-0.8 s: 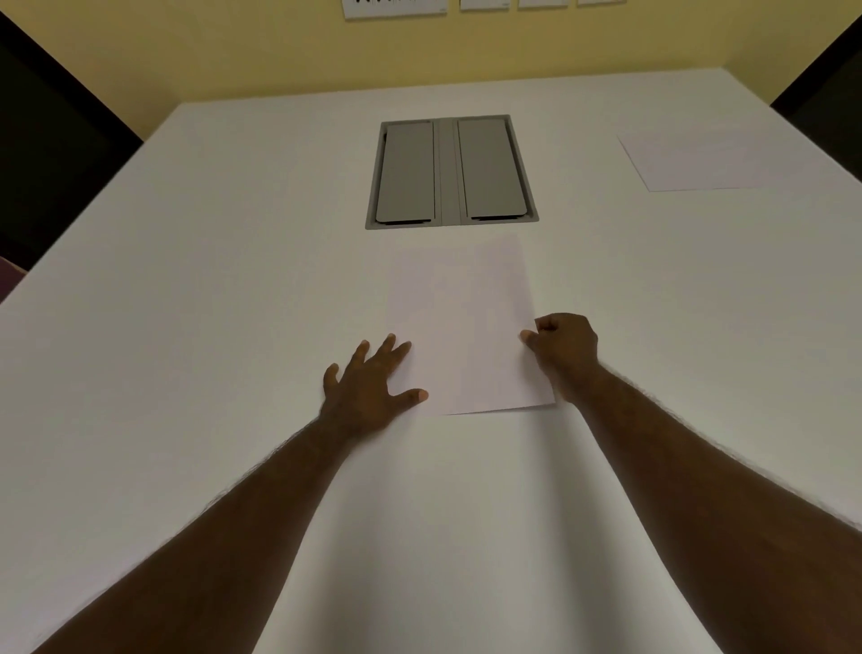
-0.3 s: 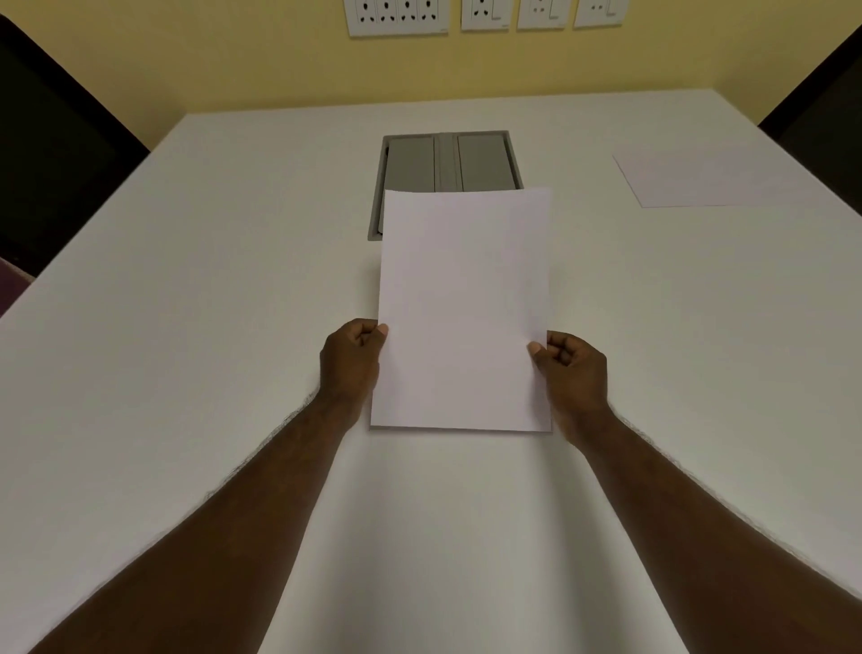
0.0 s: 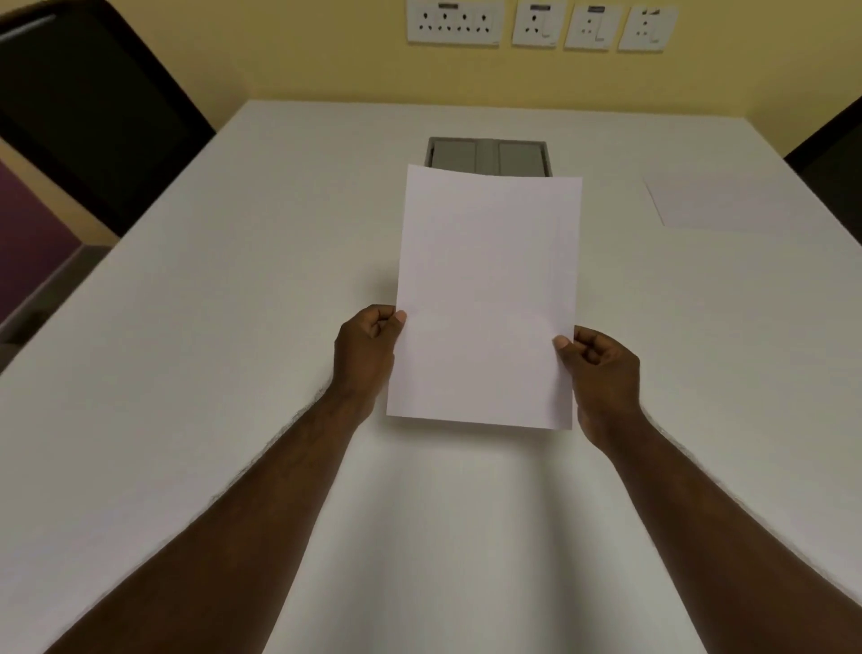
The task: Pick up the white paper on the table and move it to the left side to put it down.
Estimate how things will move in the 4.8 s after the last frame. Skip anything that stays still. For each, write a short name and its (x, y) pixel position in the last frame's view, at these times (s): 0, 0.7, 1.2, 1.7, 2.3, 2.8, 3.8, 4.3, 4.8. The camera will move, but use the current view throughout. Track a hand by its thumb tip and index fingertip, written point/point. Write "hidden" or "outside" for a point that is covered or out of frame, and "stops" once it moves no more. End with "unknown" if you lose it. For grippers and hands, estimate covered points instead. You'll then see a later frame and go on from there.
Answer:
white paper sheet: (486, 298) outside hidden hidden hidden outside outside outside outside
right hand: (556, 342)/(555, 332) outside unknown

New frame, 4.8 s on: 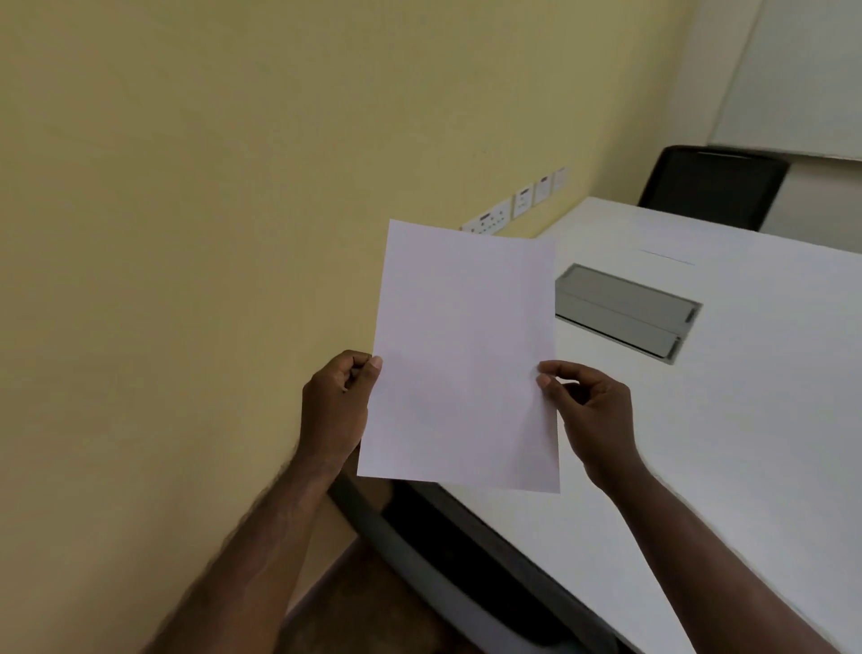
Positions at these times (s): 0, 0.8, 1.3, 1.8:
white paper sheet: (465, 355) (561, 366) (540, 419) (538, 425)
left hand: (374, 357)/(379, 368) (507, 349)/(501, 352) (500, 396)/(494, 397) (498, 403)/(509, 387)
right hand: (544, 381)/(540, 370) (604, 395)/(607, 389) (563, 444)/(577, 439) (563, 454)/(581, 440)

